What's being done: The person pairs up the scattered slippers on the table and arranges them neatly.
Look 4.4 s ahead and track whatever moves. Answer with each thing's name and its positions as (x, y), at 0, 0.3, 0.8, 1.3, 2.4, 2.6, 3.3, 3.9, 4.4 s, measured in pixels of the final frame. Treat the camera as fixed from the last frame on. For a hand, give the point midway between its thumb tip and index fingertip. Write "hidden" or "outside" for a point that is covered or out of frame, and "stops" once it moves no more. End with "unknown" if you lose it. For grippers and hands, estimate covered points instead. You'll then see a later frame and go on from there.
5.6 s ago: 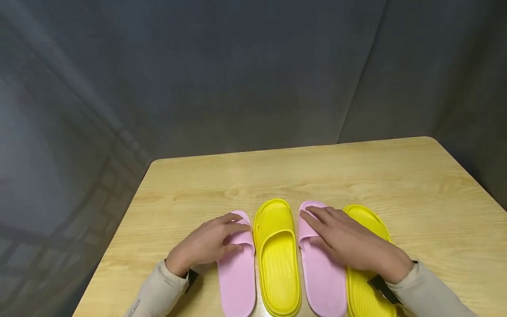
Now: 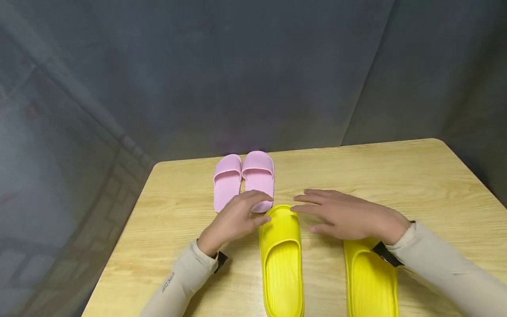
yellow slipper: (370, 268) (370, 268) (370, 268) (369, 262) (342, 254) (335, 257) (329, 262) stops

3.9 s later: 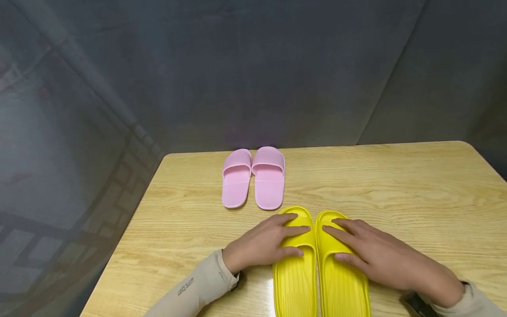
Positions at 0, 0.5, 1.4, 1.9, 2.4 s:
yellow slipper: (295, 263) (295, 263) (299, 264) (300, 258) (302, 230)
yellow slipper: (342, 266) (342, 266) (345, 267) (345, 262) (345, 237)
left hand: (312, 244) (311, 244) (314, 241) (315, 233) (316, 203)
right hand: (332, 244) (332, 244) (331, 242) (332, 233) (335, 205)

